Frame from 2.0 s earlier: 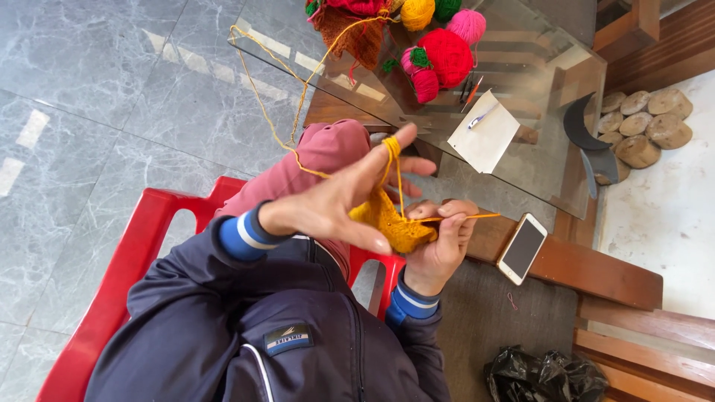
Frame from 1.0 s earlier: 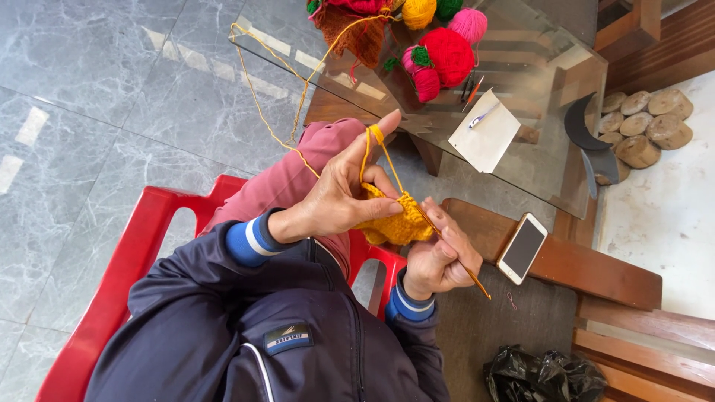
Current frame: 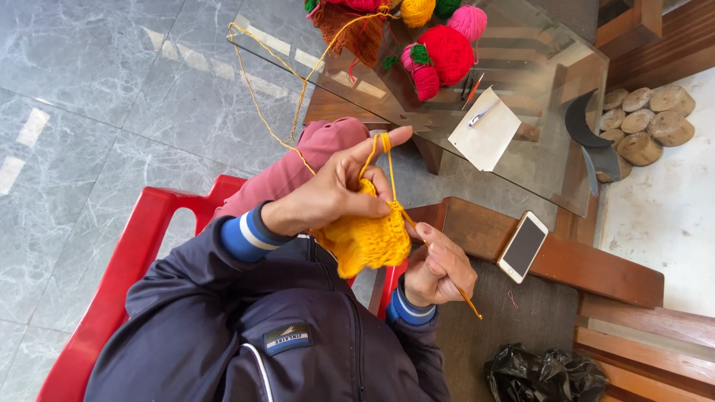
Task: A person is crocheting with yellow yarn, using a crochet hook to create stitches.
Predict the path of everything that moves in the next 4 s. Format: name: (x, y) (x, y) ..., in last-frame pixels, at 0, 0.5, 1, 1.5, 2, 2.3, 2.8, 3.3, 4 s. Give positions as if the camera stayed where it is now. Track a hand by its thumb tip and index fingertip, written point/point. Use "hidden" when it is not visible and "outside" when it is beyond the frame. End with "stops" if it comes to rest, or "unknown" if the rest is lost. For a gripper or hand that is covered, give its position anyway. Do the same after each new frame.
orange crochet hook: (439, 265) (431, 256) (433, 259) (432, 265) (437, 265) (438, 261) (440, 256) (446, 234) (415, 215)
yellow crocheted piece: (369, 238) (384, 228) (383, 231) (385, 231) (376, 233) (393, 232) (392, 229) (394, 222) (384, 212)
left hand: (389, 214)/(405, 131) (398, 209)/(400, 126) (398, 206)/(395, 122) (398, 210)/(403, 138) (392, 206)/(401, 132) (402, 217)/(408, 145) (399, 208)/(394, 128) (411, 220)/(390, 129) (401, 213)/(378, 125)
right hand: (442, 276)/(433, 253) (420, 253)/(420, 236) (428, 256)/(428, 239) (428, 266)/(430, 249) (432, 272)/(432, 254) (432, 264)/(433, 245) (440, 260)/(437, 240) (439, 230)/(431, 216) (403, 212)/(409, 204)

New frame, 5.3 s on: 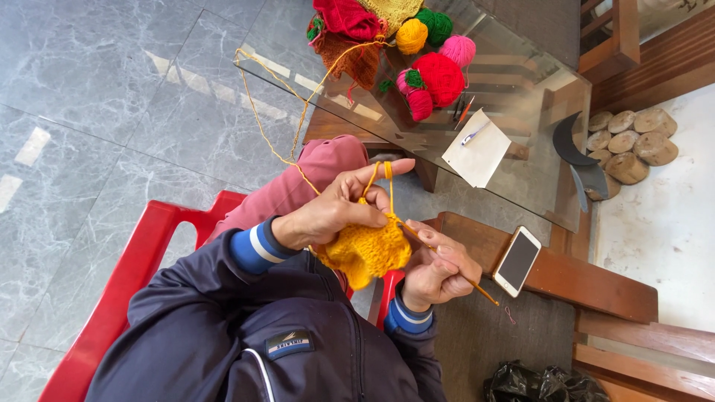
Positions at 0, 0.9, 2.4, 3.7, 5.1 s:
orange crochet hook: (447, 262) (451, 243) (451, 229) (434, 241) (456, 237)
yellow crocheted piece: (366, 248) (361, 254) (395, 228) (391, 230) (400, 244)
left hand: (390, 225)/(410, 163) (389, 235)/(413, 178) (385, 222)/(400, 167) (382, 209)/(396, 178) (393, 262)/(411, 148)
right hand: (458, 273)/(442, 254) (468, 245)/(448, 236) (461, 230)/(455, 226) (453, 239)/(443, 239) (453, 236)/(441, 232)

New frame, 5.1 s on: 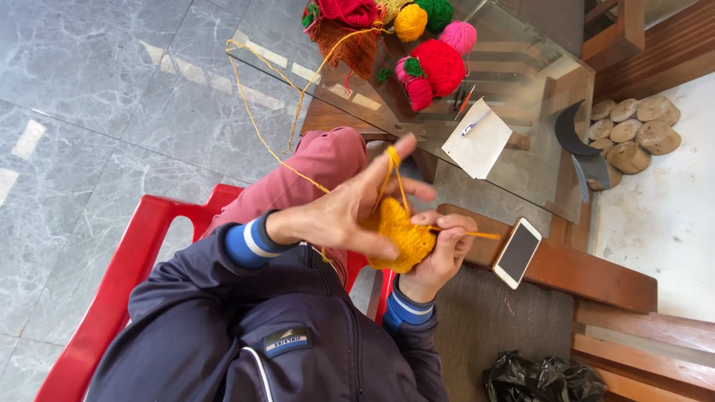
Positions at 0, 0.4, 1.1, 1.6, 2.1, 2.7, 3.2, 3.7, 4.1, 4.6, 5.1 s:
orange crochet hook: (458, 231) (439, 236) (456, 251) (446, 257) (455, 257) (461, 240) (443, 258) (451, 236) (422, 228) (446, 252) (446, 260)
yellow crocheted piece: (401, 239) (395, 238) (392, 226) (383, 231) (395, 225) (397, 231) (383, 234) (397, 226) (386, 221) (396, 218) (388, 228)
left hand: (393, 258)/(412, 140) (412, 225)/(396, 137) (401, 217)/(391, 127) (395, 214)/(410, 145) (402, 220)/(407, 140) (407, 216)/(384, 118) (391, 209)/(395, 133) (405, 225)/(405, 148) (407, 221)/(396, 143) (407, 211)/(381, 109) (396, 214)/(393, 128)
right hand: (455, 230)/(443, 227) (445, 238)/(435, 232) (461, 260)/(446, 242) (452, 265)/(442, 247) (463, 266)/(445, 246) (468, 247)/(450, 232) (449, 264)/(437, 247) (452, 237)/(437, 227) (409, 224)/(413, 213) (436, 255)/(430, 231) (449, 267)/(440, 244)

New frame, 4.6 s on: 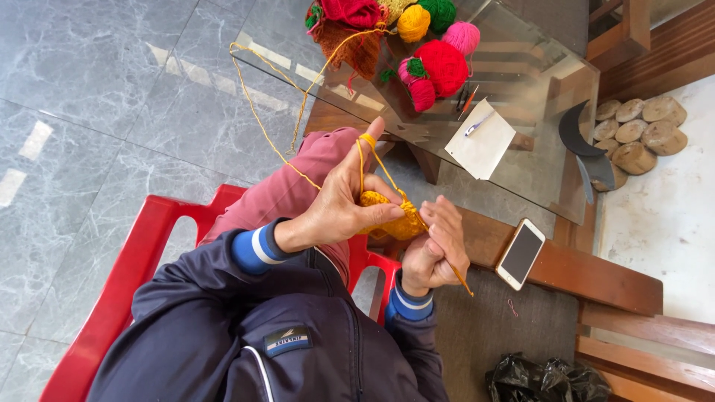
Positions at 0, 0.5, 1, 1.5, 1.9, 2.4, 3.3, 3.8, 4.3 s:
orange crochet hook: (445, 252) (445, 260) (441, 266) (450, 266) (451, 257) (451, 235) (453, 239) (447, 228) (430, 213)
yellow crocheted piece: (394, 219) (387, 229) (383, 235) (374, 239) (365, 248) (368, 246) (374, 236) (373, 241) (380, 237)
left hand: (405, 212)/(380, 111) (394, 214)/(392, 129) (393, 218)/(393, 128) (389, 217)/(406, 143) (388, 234)/(416, 172) (385, 237)/(412, 176) (386, 231)/(403, 189) (392, 232)/(394, 216) (387, 229)/(392, 203)
right hand: (435, 255)/(429, 231) (449, 267)/(439, 244) (445, 273)/(437, 253) (463, 278)/(447, 255) (460, 265)/(443, 248) (469, 238)/(447, 233) (464, 241)/(446, 234) (461, 229)/(441, 227) (450, 212)/(434, 213)

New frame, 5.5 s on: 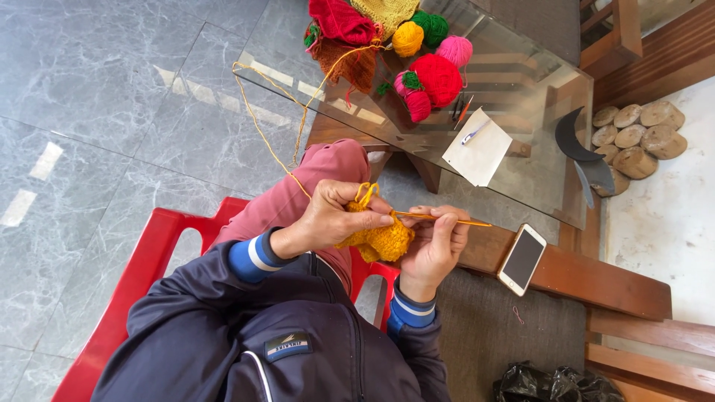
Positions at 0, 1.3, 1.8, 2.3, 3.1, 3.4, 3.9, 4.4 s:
orange crochet hook: (440, 218) (431, 237) (435, 219) (422, 237) (445, 223) (446, 224) (426, 255) (405, 234)
yellow crocheted piece: (380, 237) (348, 267) (382, 229) (384, 222) (392, 230) (391, 229) (390, 224) (375, 215)
left hand: (391, 221)/(390, 209) (364, 247)/(403, 200) (389, 226)/(389, 150) (388, 223)/(388, 156) (383, 221)/(393, 160) (380, 219)/(389, 160) (385, 207)/(396, 178) (389, 212)/(386, 156)
right hand: (453, 216)/(437, 218) (451, 240)/(431, 235) (443, 216)/(427, 217) (415, 223)/(412, 216) (460, 225)/(451, 222) (460, 224)/(449, 223) (427, 253)/(410, 223) (392, 234)/(401, 222)

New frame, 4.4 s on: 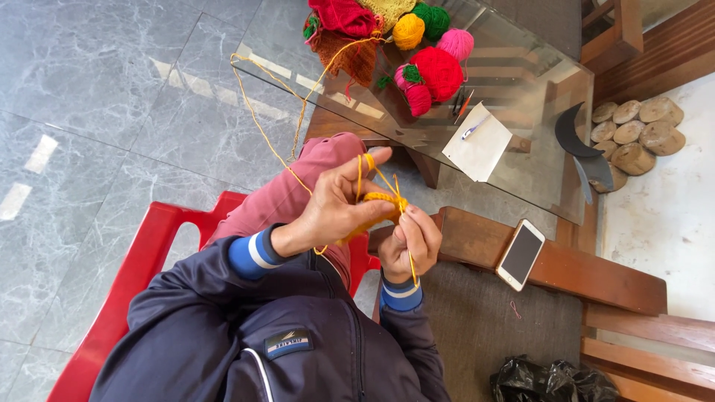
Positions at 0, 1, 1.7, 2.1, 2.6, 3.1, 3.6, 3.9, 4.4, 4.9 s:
orange crochet hook: (406, 231) (424, 249) (439, 219) (442, 218) (452, 220) (427, 226) (458, 247) (461, 250) (432, 233) (455, 246)
yellow crocheted piece: (375, 212) (385, 224) (381, 237) (388, 240) (395, 246) (400, 224) (402, 224) (387, 230) (391, 234) (394, 223)
left hand: (390, 208)/(387, 153) (379, 202)/(387, 188) (394, 219)/(400, 181) (372, 193)/(361, 203) (373, 231)/(419, 179) (417, 222)/(395, 135) (405, 221)/(388, 127) (398, 215)/(402, 139) (411, 222)/(405, 152) (400, 217)/(395, 134)
right hand: (393, 232)/(402, 219) (414, 246)/(412, 226) (445, 219)/(427, 216) (453, 215)/(437, 218) (460, 219)/(443, 220) (422, 226)/(427, 215) (465, 256)/(448, 238) (475, 254)/(457, 245) (421, 222)/(422, 214) (459, 252)/(445, 233)

